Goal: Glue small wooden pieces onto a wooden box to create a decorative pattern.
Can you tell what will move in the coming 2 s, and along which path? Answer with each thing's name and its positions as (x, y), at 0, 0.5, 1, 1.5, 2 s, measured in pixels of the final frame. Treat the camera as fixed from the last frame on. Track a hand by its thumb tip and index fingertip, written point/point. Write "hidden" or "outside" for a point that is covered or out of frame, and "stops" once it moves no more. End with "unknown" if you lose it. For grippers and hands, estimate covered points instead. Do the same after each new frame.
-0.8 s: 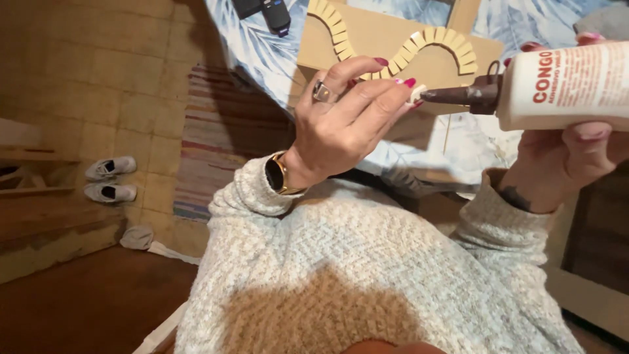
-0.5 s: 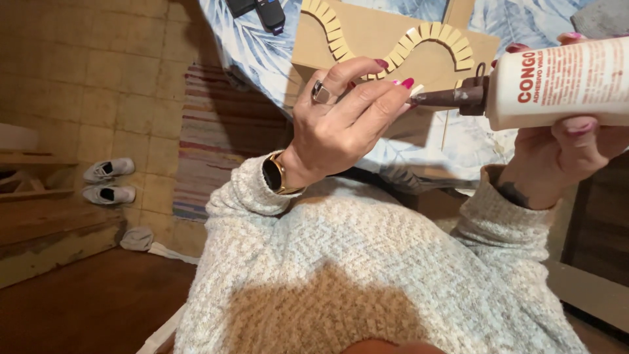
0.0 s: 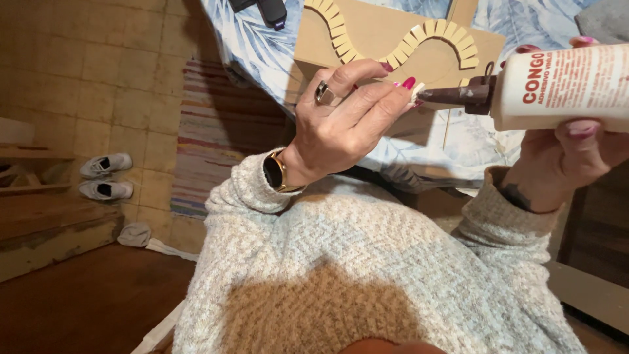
white glue bottle with brown nozzle: (555, 88) (542, 90) (531, 91) (531, 91) hidden
small pale wooden piece: (417, 91) (430, 165) (444, 159) (413, 189) (413, 186)
left hand: (392, 101)/(405, 89) (418, 167)/(422, 157) (422, 152)/(433, 159) (403, 182)/(408, 188) (401, 181)/(407, 188)

